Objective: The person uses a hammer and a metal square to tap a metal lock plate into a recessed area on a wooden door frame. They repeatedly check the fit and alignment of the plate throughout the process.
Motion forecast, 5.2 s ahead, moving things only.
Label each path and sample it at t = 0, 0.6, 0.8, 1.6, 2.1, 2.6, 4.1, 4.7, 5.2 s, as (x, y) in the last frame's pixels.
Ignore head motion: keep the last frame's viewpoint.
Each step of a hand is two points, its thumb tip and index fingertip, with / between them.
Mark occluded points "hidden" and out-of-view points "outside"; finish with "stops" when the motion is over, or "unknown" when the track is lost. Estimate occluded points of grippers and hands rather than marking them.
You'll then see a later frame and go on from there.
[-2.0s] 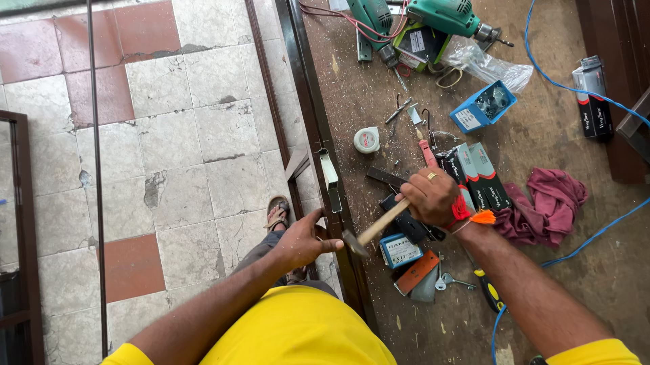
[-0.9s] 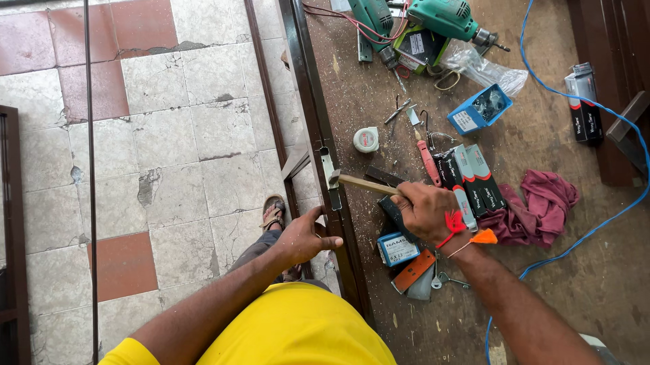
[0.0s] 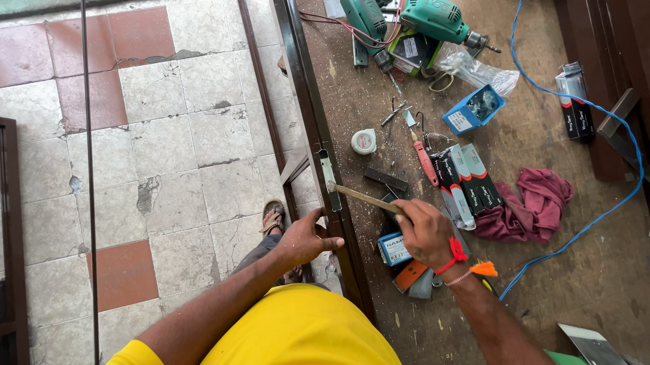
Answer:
wooden-handled hammer: (373, 201) (366, 227) (354, 240) (348, 229) (338, 215) (359, 205) (333, 209) (374, 193) (365, 187)
left hand: (343, 243)/(325, 210) (344, 245)/(326, 210) (345, 244)/(326, 211) (346, 243)/(327, 214) (347, 250)/(317, 197) (345, 245)/(308, 187) (343, 228)/(307, 174) (328, 196)/(328, 179) (316, 192)/(312, 167)
right hand: (398, 217)/(394, 206) (382, 266)/(380, 234) (365, 271)/(364, 241) (357, 262)/(355, 234) (358, 259)/(353, 230) (367, 247)/(372, 218) (345, 241)/(348, 212) (376, 240)/(384, 211) (366, 228)/(375, 204)

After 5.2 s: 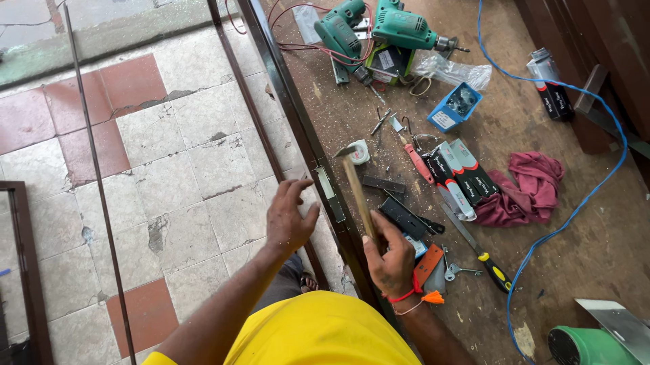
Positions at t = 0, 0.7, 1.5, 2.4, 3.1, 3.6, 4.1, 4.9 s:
wooden-handled hammer: (361, 199) (394, 178) (386, 201) (386, 201) (386, 201) (360, 180) (224, 210) (257, 207)
red-handled chisel tool: (417, 161) (417, 161) (337, 187) (371, 159) (392, 198) (397, 203) stops
left hand: (315, 206)/(309, 182) (308, 221)/(305, 208) (327, 192)/(299, 171) (363, 193)/(335, 174) (322, 203)/(304, 191) (320, 206)/(306, 192) (320, 206)/(297, 189) (319, 210)/(297, 194)
right hand: (367, 235)/(373, 211) (413, 163)/(418, 155) (339, 193)/(341, 181) (355, 166)/(366, 157) (392, 207)/(396, 203) (388, 183)/(396, 173) (361, 186)/(331, 178) (366, 188)/(339, 187)

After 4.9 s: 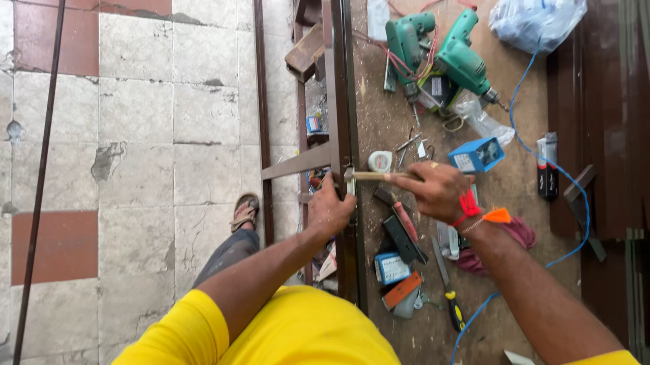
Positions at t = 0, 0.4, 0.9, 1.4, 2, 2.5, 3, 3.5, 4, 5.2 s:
wooden-handled hammer: (384, 176) (404, 173) (447, 174) (474, 194) (467, 214) (454, 204) (456, 171) (468, 172) (451, 207) (425, 194)
left hand: (350, 195)/(328, 174) (346, 198)/(332, 180) (345, 201)/(330, 169) (348, 188)/(368, 167) (361, 169)/(380, 116) (361, 157)/(387, 121) (358, 156)/(385, 120) (356, 158)/(386, 122) (367, 165)/(395, 129) (384, 170)/(352, 144)
right hand: (413, 184)/(387, 177) (428, 176)/(406, 172) (434, 203)/(429, 187) (437, 237)/(427, 217) (424, 260)/(418, 229) (418, 261)/(415, 229) (419, 222)/(413, 199) (429, 227)/(433, 204) (428, 261)/(426, 235) (401, 241)/(403, 211)

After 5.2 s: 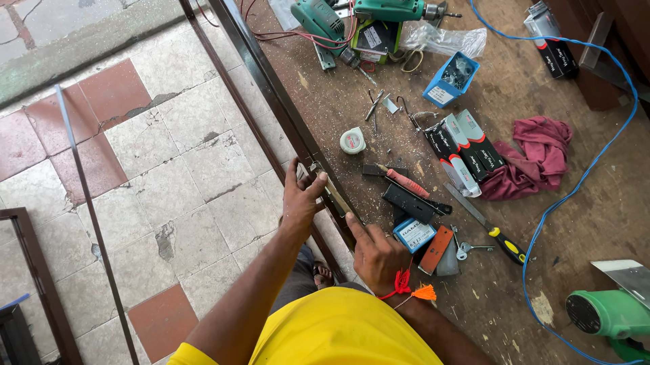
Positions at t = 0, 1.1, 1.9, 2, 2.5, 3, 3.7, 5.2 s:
wooden-handled hammer: (340, 202) (357, 228) (473, 225) (476, 240) (456, 260) (456, 260) (456, 260) (470, 289)
flat orange plate: (436, 250) (436, 250) (436, 250) (436, 250) (436, 250) (436, 250) (365, 180) (351, 162)
file with yellow and black handle: (489, 227) (489, 227) (489, 227) (489, 227) (489, 227) (487, 201) (493, 205) (493, 205)
left hand: (324, 177)/(295, 160) (326, 196)/(315, 175) (290, 207)/(283, 188) (305, 204)/(305, 185) (328, 206)/(335, 198) (321, 202)/(329, 194) (283, 173)/(288, 164) (341, 160)/(349, 160)
right hand: (361, 241)/(348, 214) (381, 262)/(373, 236) (450, 258)/(453, 243) (452, 266)/(457, 252) (484, 235)/(497, 219) (481, 227)/(496, 216) (375, 185)/(386, 180) (428, 317)/(410, 301)

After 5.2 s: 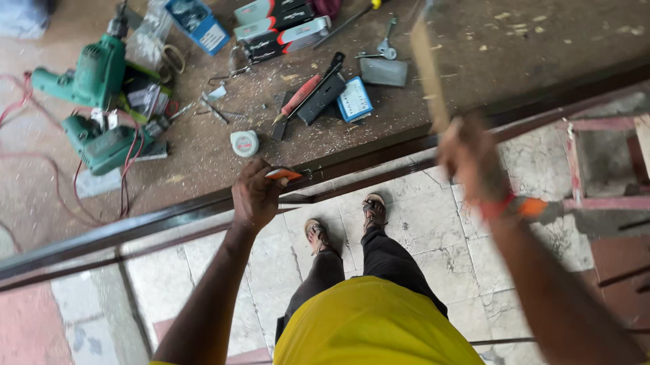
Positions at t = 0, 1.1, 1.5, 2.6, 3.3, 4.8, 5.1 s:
wooden-handled hammer: (432, 81) (373, 208) (326, 217) (362, 209) (342, 229) (331, 210) (339, 215)
flat orange plate: (283, 174) (283, 179) (279, 178) (286, 178) (284, 175) (207, 168) (212, 167)
left hand: (285, 179)/(286, 171) (284, 178)/(279, 172) (281, 177)/(276, 170) (289, 176)/(280, 178) (282, 176)/(276, 179) (205, 176)/(204, 176) (206, 176)/(200, 173)
right hand: (458, 127)/(440, 140) (362, 237)/(364, 210) (346, 240)/(345, 212) (354, 249)/(355, 222) (347, 248)/(354, 217) (344, 254)/(346, 225) (349, 258)/(353, 231)

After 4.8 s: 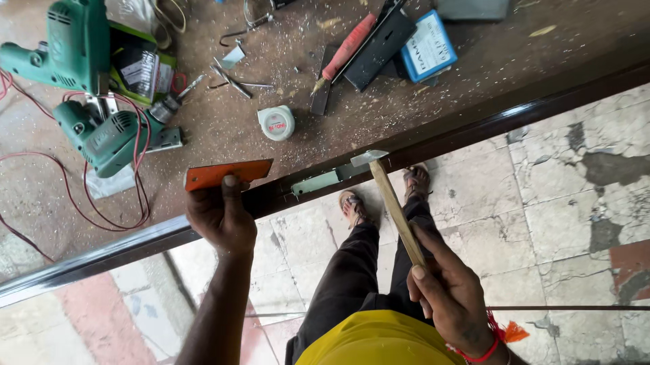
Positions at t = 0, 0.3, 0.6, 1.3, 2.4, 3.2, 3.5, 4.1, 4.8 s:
wooden-handled hammer: (396, 213) (400, 215) (395, 222) (404, 229) (383, 312) (372, 250) (375, 261) (359, 185) (321, 174)
flat orange plate: (229, 174) (229, 176) (231, 174) (304, 220) (302, 221) (297, 217) (301, 214) (192, 196) (193, 201)
left hand: (226, 179)/(224, 177) (228, 180)/(219, 176) (230, 178)/(222, 172) (304, 227)/(313, 207) (310, 219)/(309, 209) (306, 216)/(304, 207) (293, 220)/(301, 205) (188, 202)/(193, 195) (189, 206)/(194, 201)
right hand: (416, 267)/(412, 226) (420, 267)/(418, 229) (417, 270)/(412, 230) (421, 285)/(421, 243) (392, 293)/(409, 271) (395, 269)/(414, 255) (386, 265)/(412, 253) (402, 208)/(390, 180) (343, 201)/(337, 185)

